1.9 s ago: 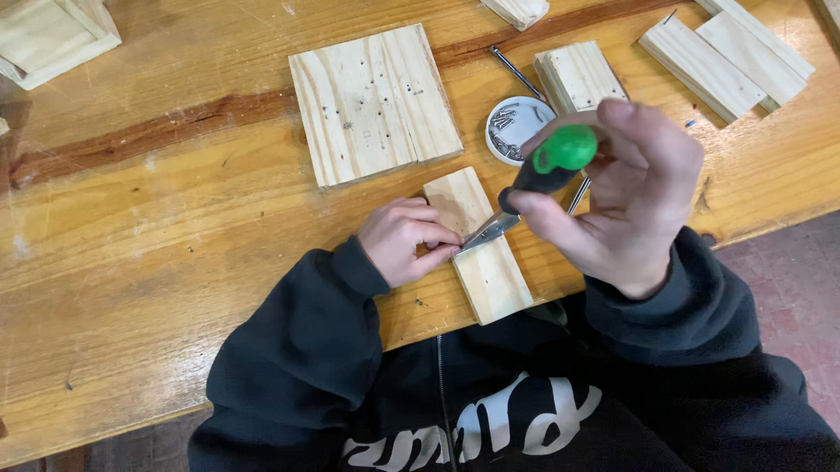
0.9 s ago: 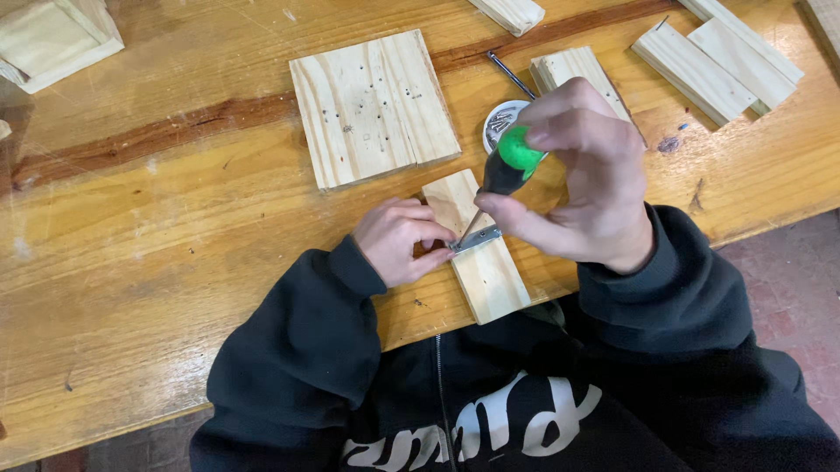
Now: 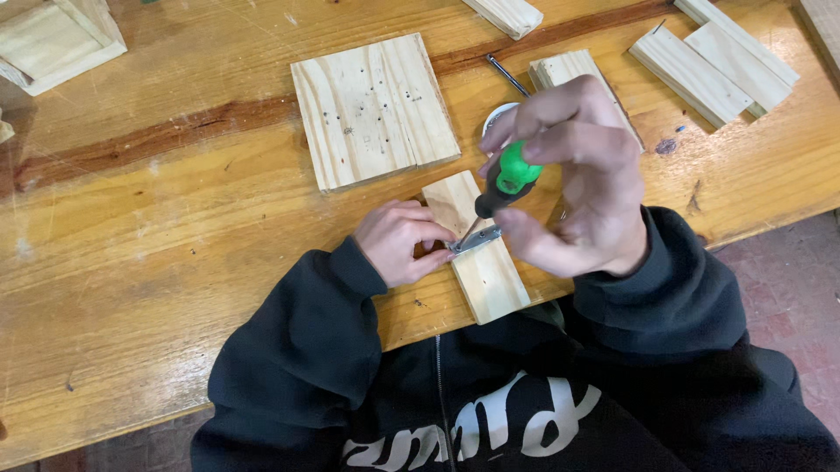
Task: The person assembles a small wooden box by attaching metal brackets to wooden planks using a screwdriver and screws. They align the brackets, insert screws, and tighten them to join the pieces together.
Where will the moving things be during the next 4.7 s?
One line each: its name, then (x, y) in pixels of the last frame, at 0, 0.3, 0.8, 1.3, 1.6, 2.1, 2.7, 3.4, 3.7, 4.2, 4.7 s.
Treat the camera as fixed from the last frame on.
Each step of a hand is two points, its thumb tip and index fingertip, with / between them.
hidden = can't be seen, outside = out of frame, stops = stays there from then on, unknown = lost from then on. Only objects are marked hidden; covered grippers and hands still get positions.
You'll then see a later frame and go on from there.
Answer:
green and black screwdriver: (499, 191) (503, 181) (494, 177) (495, 170) (586, 132) (554, 139) (490, 203) stops
small wooden plank with metal L-bracket: (476, 246) (476, 246) (477, 248) (475, 247) (474, 247) (467, 255) (445, 243) (439, 247) (428, 236) (438, 177) (418, 113)
square wooden board with holes: (375, 113) (375, 113) (375, 113) (375, 113) (375, 113) (375, 113) (375, 113) (375, 113) (363, 111) (368, 147) (381, 209)
left hand: (453, 255)/(453, 243) (452, 255)/(453, 243) (453, 254)/(454, 244) (452, 254)/(452, 244) (455, 261)/(461, 240) (449, 257)/(441, 263) (430, 242)/(419, 245) (403, 195)/(391, 162) (401, 193)/(386, 152) (397, 236)/(391, 194) (415, 294)/(406, 253)
right hand: (489, 198)/(533, 149) (468, 196)/(539, 135) (472, 187)/(526, 127) (492, 176)/(537, 120) (584, 133)/(691, 89) (563, 147)/(631, 130) (497, 231)/(515, 214) (484, 222)/(472, 232) (492, 227)/(473, 236) (504, 188)/(493, 200) (432, 159)/(435, 167)

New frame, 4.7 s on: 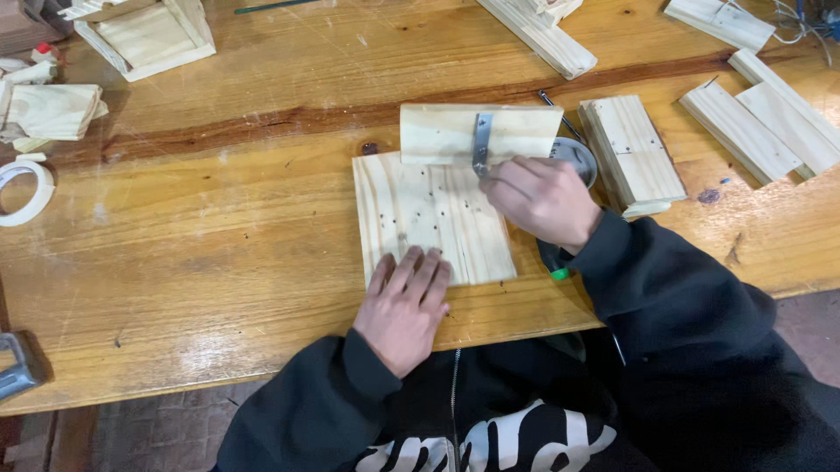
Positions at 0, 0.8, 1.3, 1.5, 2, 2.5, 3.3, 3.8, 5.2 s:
small wooden plank with metal L-bracket: (480, 136) (441, 184) (449, 162) (454, 166) (459, 183) (458, 184) (457, 188) (459, 186) (453, 173)
square wooden board with holes: (433, 219) (436, 235) (444, 253) (462, 267) (469, 265) (473, 267) stops
left hand: (450, 304)/(446, 264) (432, 228)/(419, 228) (441, 252)/(430, 249) (465, 271)/(451, 263) (460, 242)/(439, 246) (462, 244)/(456, 233) (464, 245)/(459, 236) (463, 247)/(462, 233) (472, 242)/(458, 232)
right hand: (487, 179)/(489, 187) (451, 225)/(454, 205) (463, 173)/(458, 149) (472, 172)/(470, 149) (470, 187)/(475, 169) (458, 191)/(472, 173) (460, 188)/(475, 176) (460, 187)/(473, 175) (479, 204)/(483, 146)

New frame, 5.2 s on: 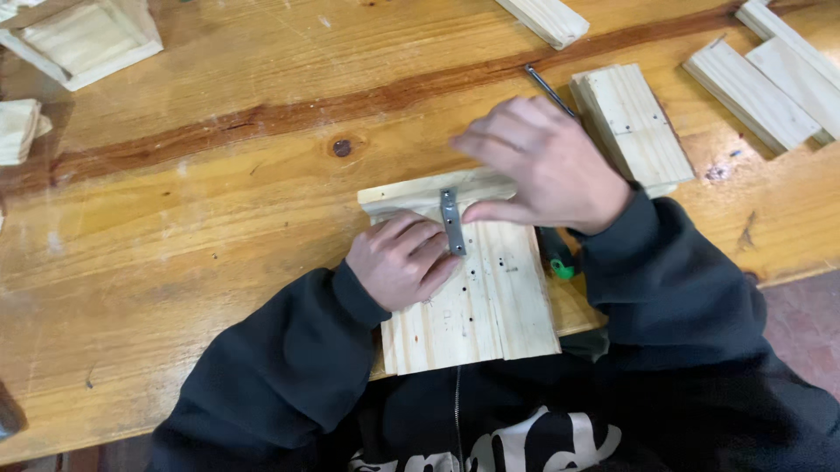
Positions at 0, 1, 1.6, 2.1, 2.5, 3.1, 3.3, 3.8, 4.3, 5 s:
small wooden plank with metal L-bracket: (444, 194) (444, 194) (444, 194) (444, 194) (444, 194) (444, 194) (444, 194) (444, 194) (444, 194) (423, 171)
square wooden board with holes: (463, 281) (463, 281) (462, 277) (446, 257) stops
small metal screw: hidden hidden hidden hidden hidden (508, 201) (463, 253) (436, 245) (438, 232) (440, 227)
left hand: (458, 255)/(443, 243) (474, 306)/(460, 277) (466, 360)/(488, 317) (455, 337)/(476, 293) (468, 337)/(475, 292) (466, 287)/(465, 266) (463, 267)/(459, 246) (440, 246)/(442, 241) (444, 253)/(435, 235) (435, 241)/(427, 230)
right hand: (461, 217)/(461, 149) (563, 173)/(539, 169) (558, 169)/(543, 170) (550, 171)/(536, 166) (550, 171)/(539, 159) (508, 204)/(508, 201) (462, 257)/(463, 257) (438, 245)/(433, 253) (452, 223)/(447, 225) (452, 220)/(448, 227)

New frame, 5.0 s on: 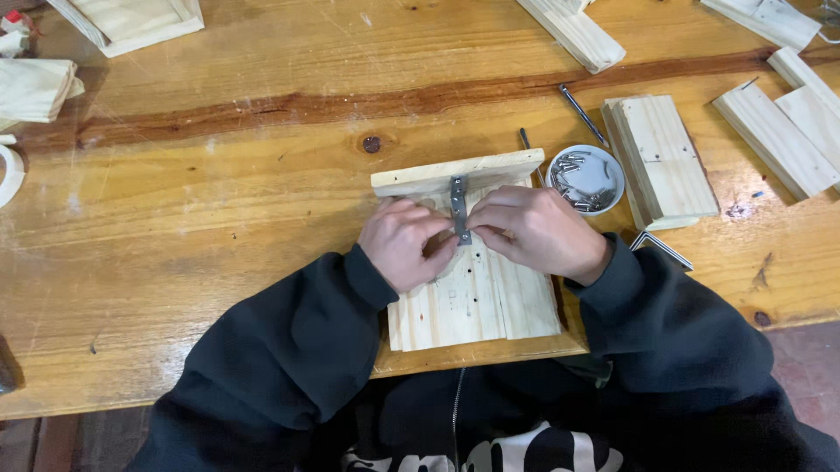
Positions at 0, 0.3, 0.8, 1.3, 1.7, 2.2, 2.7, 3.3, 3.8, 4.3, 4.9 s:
left hand: (458, 246)/(450, 234) (465, 248)/(453, 220) (463, 242)/(453, 213) (463, 237)/(455, 211) (462, 239)/(458, 211) (461, 240)/(457, 213) (460, 238)/(456, 214) (467, 247)/(450, 195) (464, 247)/(454, 195) (465, 243)/(449, 194) (471, 243)/(470, 215)
right hand: (480, 227)/(475, 233) (480, 223)/(476, 231) (480, 222)/(476, 232) (477, 223)/(470, 232) (478, 224)/(481, 236) (483, 220)/(477, 234) (473, 223)/(478, 231) (474, 228)/(481, 235) (472, 230)/(475, 233) (476, 225)/(475, 234) (553, 224)/(570, 218)

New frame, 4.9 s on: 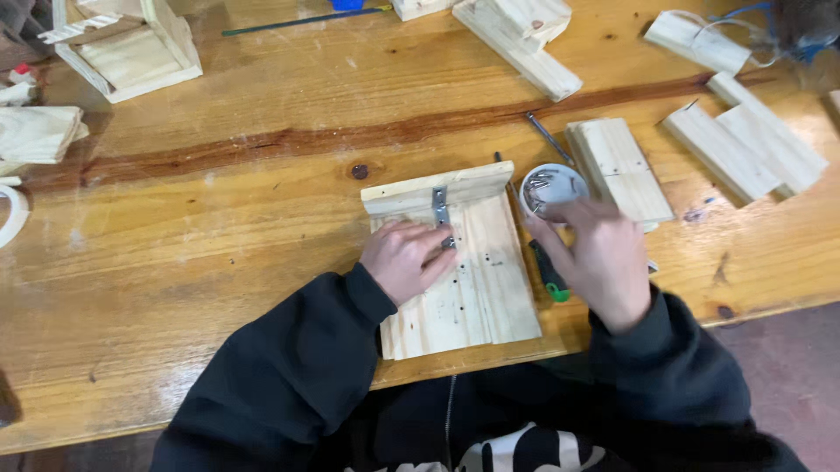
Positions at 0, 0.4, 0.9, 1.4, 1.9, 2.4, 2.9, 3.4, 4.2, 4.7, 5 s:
green and black screwdriver: (537, 248) (544, 235) (494, 159) (472, 154) (469, 153) (463, 146) (482, 151) (472, 151) (475, 155) (462, 158) (463, 164)
right hand: (526, 230)/(541, 225) (544, 259)/(560, 234) (514, 147)/(546, 75) (477, 148)/(479, 82) (474, 152)/(474, 86) (441, 156)/(470, 87) (457, 148)/(497, 84) (478, 134)/(486, 79) (450, 162)/(495, 101) (450, 168)/(484, 106) (465, 161)/(470, 102)

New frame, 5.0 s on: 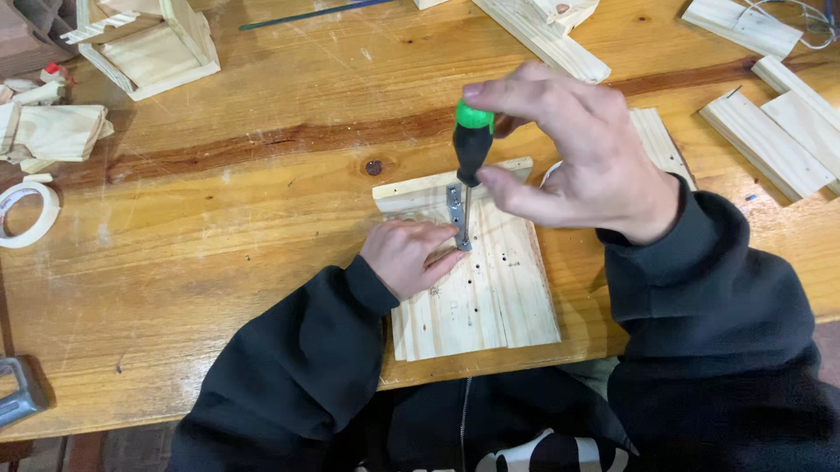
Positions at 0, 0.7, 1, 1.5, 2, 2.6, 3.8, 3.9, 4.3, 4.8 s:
green and black screwdriver: (470, 164) (473, 166) (477, 173) (468, 170) (474, 169) (480, 177) (484, 173) (478, 179) (464, 185) (471, 171)
right hand: (474, 160)/(479, 96) (459, 169)/(485, 116) (481, 167)/(492, 114) (471, 167)/(485, 117) (480, 158)/(496, 114) (476, 182)/(501, 131) (460, 188)/(483, 133) (473, 182)/(478, 135) (456, 190)/(459, 142) (468, 164)/(473, 121)

